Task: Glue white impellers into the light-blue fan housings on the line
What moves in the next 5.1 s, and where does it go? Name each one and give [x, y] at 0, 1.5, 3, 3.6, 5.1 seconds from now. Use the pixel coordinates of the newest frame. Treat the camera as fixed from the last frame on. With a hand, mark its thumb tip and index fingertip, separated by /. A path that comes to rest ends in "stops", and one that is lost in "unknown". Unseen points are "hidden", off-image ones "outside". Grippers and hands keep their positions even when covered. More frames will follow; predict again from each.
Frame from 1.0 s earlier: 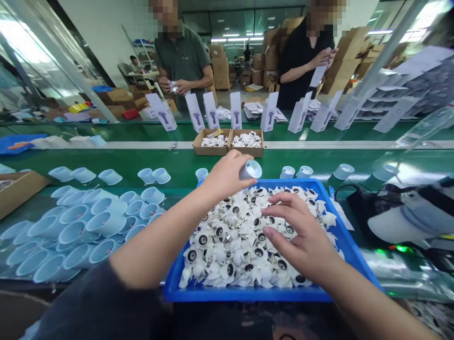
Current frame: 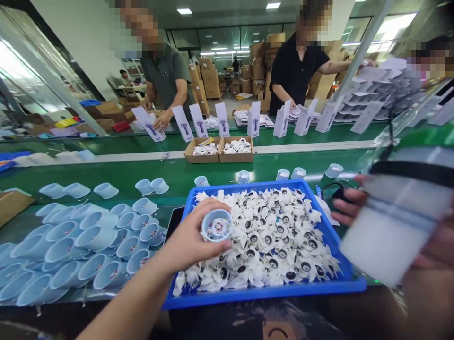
white glue bottle with green lid: [401, 212] [351, 227] [351, 227] [351, 227] [335, 175]
light-blue fan housing: [216, 227] [192, 227] [208, 252] [237, 248] [212, 178]
white impeller: hidden hidden [232, 228] [247, 242] hidden
left hand: [229, 237]/[228, 206] [208, 231]/[200, 212] [226, 271]/[214, 230] [251, 262]/[248, 229] [240, 270]/[249, 233]
right hand: [418, 172]/[336, 173] [244, 210]/[233, 205] [233, 233]/[233, 222] [246, 245]/[240, 243] [388, 168]/[305, 163]

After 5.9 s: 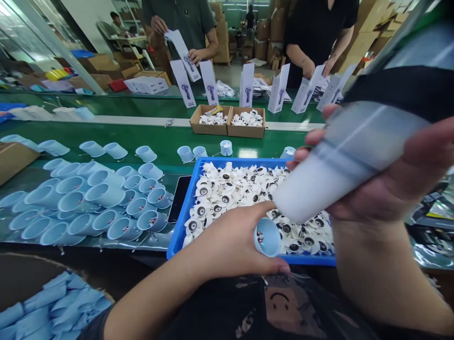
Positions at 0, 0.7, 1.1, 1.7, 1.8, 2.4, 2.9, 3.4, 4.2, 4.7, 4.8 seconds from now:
white glue bottle with green lid: [373, 174] [377, 214] stops
light-blue fan housing: [267, 237] [189, 199] [191, 202] [195, 202] [197, 204] [198, 203] [198, 204] [199, 203] [201, 203] [198, 195] [207, 199]
left hand: [286, 268]/[282, 208] [207, 200]/[194, 183] [209, 205]/[198, 189] [211, 206]/[204, 191] [212, 208]/[206, 193] [214, 209]/[208, 192] [214, 208]/[209, 193] [214, 207]/[209, 193] [217, 210]/[211, 193] [211, 205]/[200, 180] [216, 209]/[209, 182]

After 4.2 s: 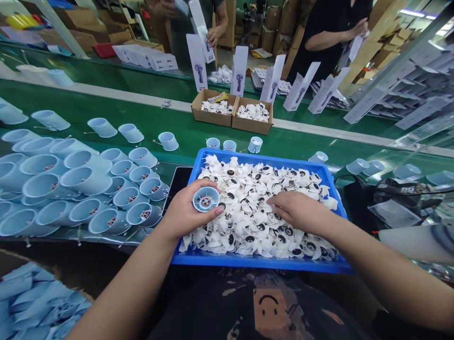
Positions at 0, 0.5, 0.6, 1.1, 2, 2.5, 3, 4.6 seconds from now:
white glue bottle with green lid: [422, 244] [422, 244] [422, 244] [422, 244] [422, 244] outside outside [440, 245]
light-blue fan housing: [206, 200] [204, 192] [215, 197] [258, 216] [251, 144] [243, 141] stops
light-blue fan housing: hidden hidden hidden hidden hidden hidden [296, 242] [229, 202]
left hand: [223, 208]/[217, 190] [220, 204]/[206, 175] [225, 209]/[217, 177] [266, 233]/[270, 198] [257, 150]/[252, 142] unknown
right hand: [275, 207]/[269, 207] [272, 210]/[261, 209] [271, 208]/[261, 203] [274, 220]/[271, 208] outside [445, 234]/[422, 204] outside/[451, 147] [314, 212]/[306, 201]

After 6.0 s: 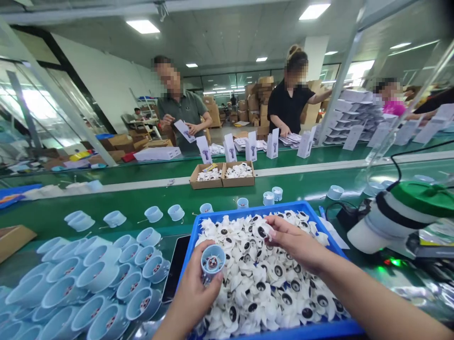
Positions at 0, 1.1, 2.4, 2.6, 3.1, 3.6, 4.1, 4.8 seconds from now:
light-blue fan housing: [213, 261] [270, 262] [219, 213] stops
light-blue fan housing: hidden hidden [219, 270] [225, 275] [227, 284] [226, 285] [241, 282] [267, 274]
white impeller: [264, 230] [271, 263] hidden hidden hidden hidden hidden hidden
white impeller: hidden hidden hidden hidden hidden hidden [272, 260] [295, 260]
left hand: [216, 266]/[211, 245] [266, 280]/[270, 248] [226, 281]/[222, 249] [233, 286]/[229, 253] [233, 298]/[229, 262] [233, 301]/[230, 264] [246, 297]/[243, 260] [273, 291]/[270, 251]
right hand: [269, 229]/[261, 226] [279, 266]/[272, 257] [256, 236]/[259, 233] [257, 236]/[259, 231] [261, 236]/[259, 233] [252, 233]/[250, 232] [280, 266]/[269, 257] [304, 262]/[289, 250]

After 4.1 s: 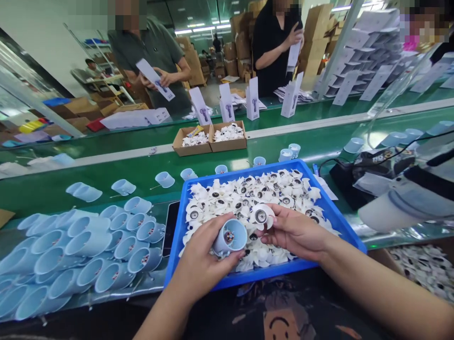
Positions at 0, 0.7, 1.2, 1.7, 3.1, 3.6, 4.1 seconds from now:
light-blue fan housing: [231, 237] [257, 229] [258, 232] [247, 232] [242, 200] [255, 158] hidden
white impeller: [262, 216] [287, 214] [281, 218] [280, 214] [247, 199] hidden hidden
left hand: [237, 249]/[233, 219] [263, 242]/[260, 208] [265, 244]/[261, 211] [255, 245]/[251, 212] [253, 211]/[251, 181] [260, 161]/[256, 156] [222, 167]/[216, 168]
right hand: [270, 220]/[260, 213] [296, 215]/[280, 206] [290, 217]/[274, 211] [289, 215]/[279, 213] [291, 246]/[282, 233] unknown

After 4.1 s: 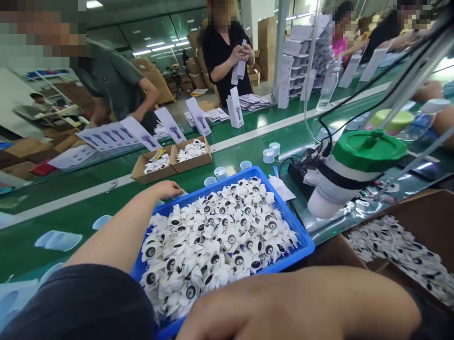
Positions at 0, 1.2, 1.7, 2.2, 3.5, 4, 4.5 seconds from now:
white glue bottle with green lid: [348, 175] [348, 175] [348, 175] [348, 175] [348, 175] [348, 175] [321, 187]
light-blue fan housing: hidden [117, 226] [99, 250] [89, 276] hidden hidden hidden
left hand: [185, 190]/[179, 192] outside outside outside [76, 266]/[71, 252] [178, 187]/[174, 184] [146, 218]/[138, 201]

